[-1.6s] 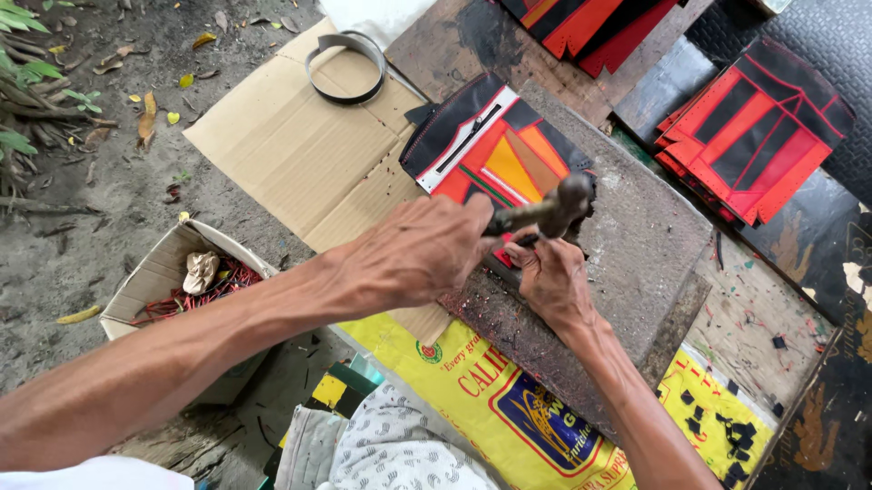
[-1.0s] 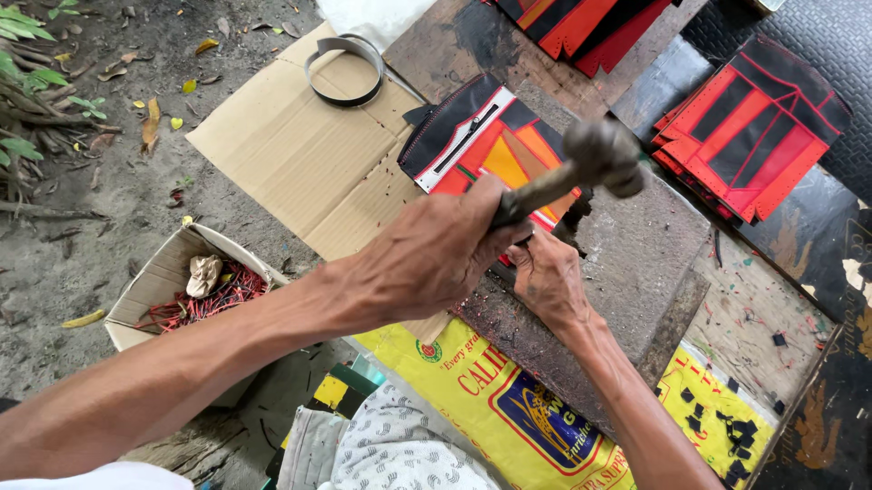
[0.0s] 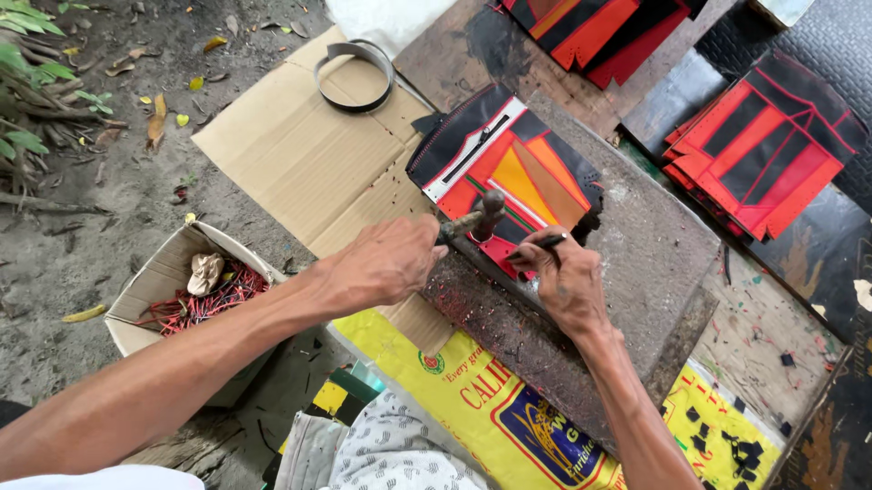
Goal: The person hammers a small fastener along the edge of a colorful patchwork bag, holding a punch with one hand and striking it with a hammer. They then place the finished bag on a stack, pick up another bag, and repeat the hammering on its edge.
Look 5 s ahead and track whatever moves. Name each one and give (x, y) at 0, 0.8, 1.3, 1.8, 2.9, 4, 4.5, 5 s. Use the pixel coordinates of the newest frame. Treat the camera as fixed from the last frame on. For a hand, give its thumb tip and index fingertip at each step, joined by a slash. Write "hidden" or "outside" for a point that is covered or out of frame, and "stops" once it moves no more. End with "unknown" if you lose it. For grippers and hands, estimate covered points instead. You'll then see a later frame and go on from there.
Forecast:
ball-peen hammer: (456, 227) (460, 219) (514, 217) (546, 191) (453, 225) (497, 223) (493, 209) (459, 218)
small black metal punch: (540, 245) (530, 245) (526, 247) (522, 243) (531, 236) (512, 239) stops
left hand: (444, 252)/(420, 244) (449, 244)/(423, 235) (491, 250)/(457, 239) (534, 230)/(496, 216) (441, 248)/(417, 241) (493, 239)/(457, 226) (483, 224)/(447, 219) (448, 245)/(415, 233)
right hand: (528, 243)/(526, 249) (523, 245)/(518, 249) (511, 249)/(515, 249) (509, 246)/(517, 245) (517, 238)/(516, 242) (500, 240)/(508, 233) stops

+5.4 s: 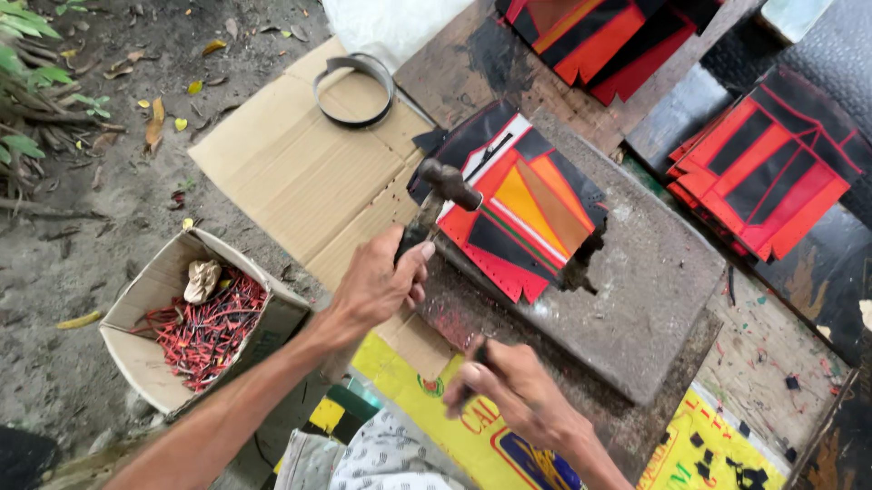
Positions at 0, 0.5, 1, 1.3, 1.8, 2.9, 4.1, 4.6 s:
ball-peen hammer: (420, 229) (420, 207) (422, 184) (431, 171) (444, 186) (409, 206) (491, 178) (449, 212)
small black metal punch: (473, 367) (635, 235) (620, 296) (610, 282) (524, 239) (498, 228) (485, 225) (492, 229)
patchwork bag panel with white stripe: (511, 201) (518, 213) (534, 229) (537, 229) (550, 221) stops
left hand: (428, 247)/(419, 262) (437, 206)/(437, 214) (443, 187)/(439, 191) (461, 197)/(449, 170) (464, 229)/(459, 187) (427, 226)/(386, 224) (473, 215)/(435, 212) (441, 242)/(405, 230)
right hand: (478, 337)/(467, 343) (628, 225)/(622, 248) (633, 284)/(609, 286) (618, 274)/(599, 279) (527, 231)/(516, 234) (486, 230)/(489, 232) (470, 230)/(476, 225) (478, 227)/(486, 227)

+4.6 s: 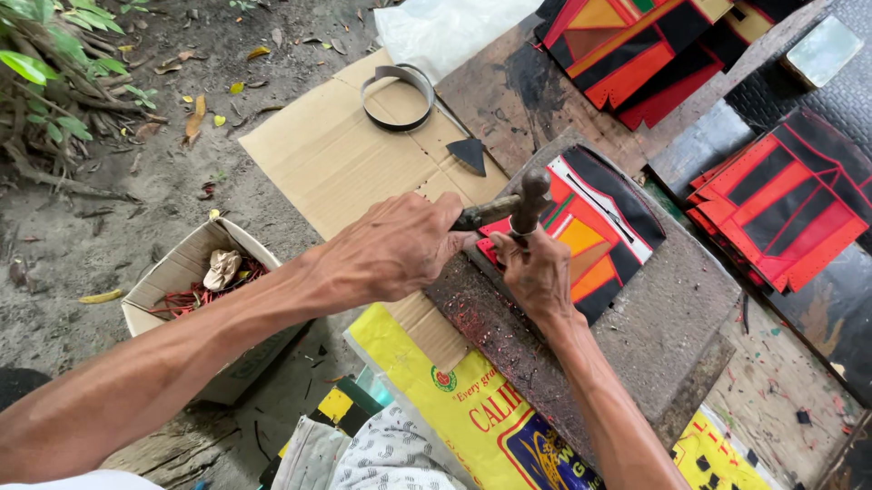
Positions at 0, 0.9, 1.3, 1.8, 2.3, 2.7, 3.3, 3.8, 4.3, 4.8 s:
ball-peen hammer: (482, 215) (487, 220) (497, 224) (523, 190) (463, 225) (458, 242) (426, 254) (427, 260) (420, 283) (419, 281)
small black metal punch: (515, 240) (519, 240) (512, 243) (512, 239) (516, 241) (561, 255) (528, 264) (528, 266) (526, 275) (522, 274)
left hand: (472, 241)/(438, 229) (477, 245)/(446, 230) (490, 246)/(453, 231) (511, 216)/(473, 213) (452, 253)/(422, 249) (447, 265)/(421, 256) (425, 273)/(400, 269) (424, 280)/(399, 275) (420, 302)/(397, 300) (421, 299)/(398, 299)
right hand: (502, 236)/(509, 238) (508, 241)/(509, 239) (499, 244)/(502, 235) (495, 241)/(505, 240) (503, 244)/(509, 245) (549, 249)/(547, 251) (524, 263)/(520, 260) (524, 268)/(517, 266) (512, 275)/(513, 274) (512, 275)/(512, 274)

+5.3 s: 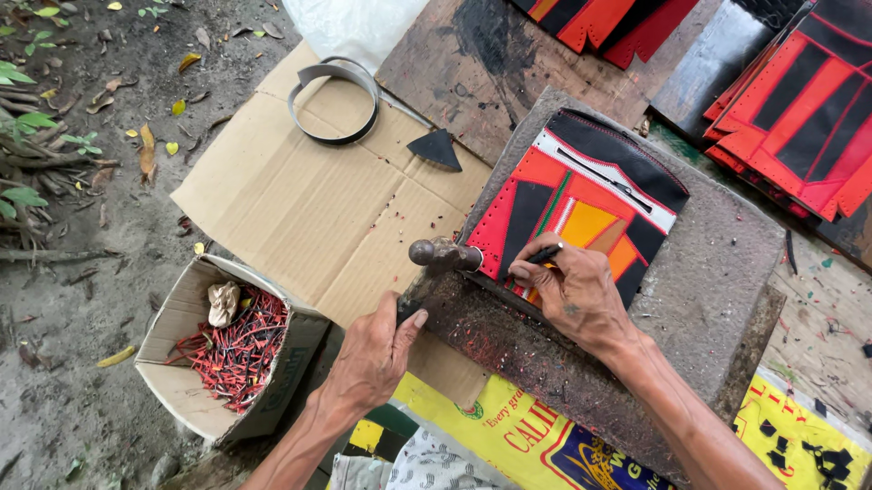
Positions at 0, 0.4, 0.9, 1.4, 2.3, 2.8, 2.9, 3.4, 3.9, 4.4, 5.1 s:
ball-peen hammer: (413, 297) (411, 299) (409, 292) (411, 288) (425, 275) (441, 259) (443, 260) (436, 258) stops
small black metal punch: (535, 260) (528, 275) (532, 266) (537, 256) (519, 248) (520, 241) (520, 241) (535, 245) (528, 242) (549, 251) (531, 255)
left hand: (420, 316)/(397, 321) (420, 318)/(394, 325) (416, 311)/(394, 314) (419, 307)/(395, 311) (428, 296)/(402, 294) (442, 284)/(415, 277) (441, 285)/(414, 281) (439, 281)/(406, 283) stops
right hand: (528, 262)/(523, 264) (509, 276)/(517, 271) (511, 269)/(517, 265) (520, 260)/(520, 259) (500, 253)/(510, 248) (505, 248)/(506, 243) (508, 248)/(508, 243) (518, 249)/(519, 250) (510, 250)/(512, 251) (532, 258)/(532, 257) (513, 260)/(520, 260)

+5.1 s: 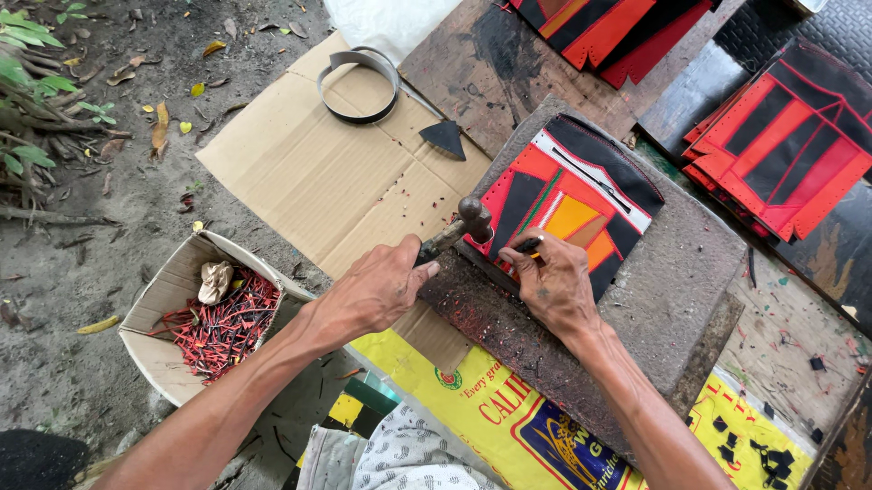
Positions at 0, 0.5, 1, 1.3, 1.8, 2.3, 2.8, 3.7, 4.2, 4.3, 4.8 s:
ball-peen hammer: (435, 245) (435, 244) (515, 232) (534, 212) (538, 205) (448, 235) (445, 233) (473, 199) (494, 223) (515, 207) (531, 195)
small black metal punch: (522, 248) (526, 246) (521, 244) (523, 242) (527, 238) (530, 234) (523, 234) (511, 231) (509, 236) stops
left hand: (434, 267)/(405, 267) (435, 266)/(406, 266) (499, 265)/(471, 250) (507, 261)/(476, 239) (541, 243)/(507, 233) (439, 259)/(411, 253) (437, 259)/(410, 252) (466, 232)/(429, 222) (487, 251)/(450, 239) (492, 247)/(459, 235) (526, 234)/(489, 225)
right hand: (505, 251)/(512, 252) (509, 249)/(516, 250) (514, 247)/(510, 238) (512, 245)/(511, 239) (502, 245)/(510, 238) (510, 235)/(518, 244) (513, 237)/(510, 235) (500, 233)/(502, 233) stops

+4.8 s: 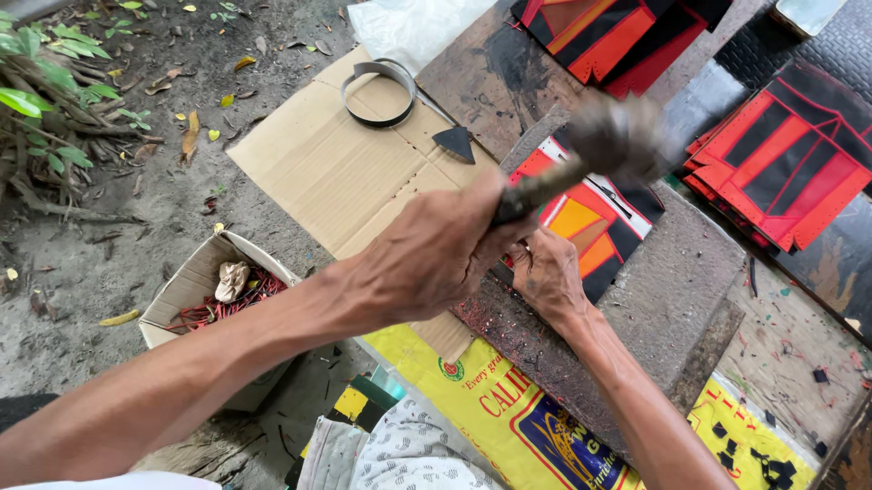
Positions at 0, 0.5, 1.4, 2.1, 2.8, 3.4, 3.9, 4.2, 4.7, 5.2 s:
ball-peen hammer: (534, 192) (504, 228) (457, 242) (463, 250) (463, 250) (477, 234) (545, 198) (504, 217) (466, 233) (456, 240)
small black metal punch: (520, 245) (538, 271) (571, 320) (550, 259) (547, 259) (534, 253) (530, 254) (524, 248) (526, 250) (547, 252)
left hand: (528, 227)/(495, 220) (494, 243)/(462, 238) (448, 265)/(422, 259) (454, 272)/(428, 268) (453, 272)/(427, 268) (465, 260)/(439, 259) (512, 249)/(495, 228) (495, 246)/(472, 237) (454, 261)/(428, 254) (450, 264)/(425, 259)
right hand: (505, 241)/(515, 238) (511, 243)/(513, 240) (561, 316)/(553, 315) (537, 259)/(540, 263) (531, 258)/(535, 260) (520, 256)/(528, 254) (518, 253)/(522, 246) (505, 252)/(520, 250) (513, 253)/(521, 246) (535, 251)/(536, 255)

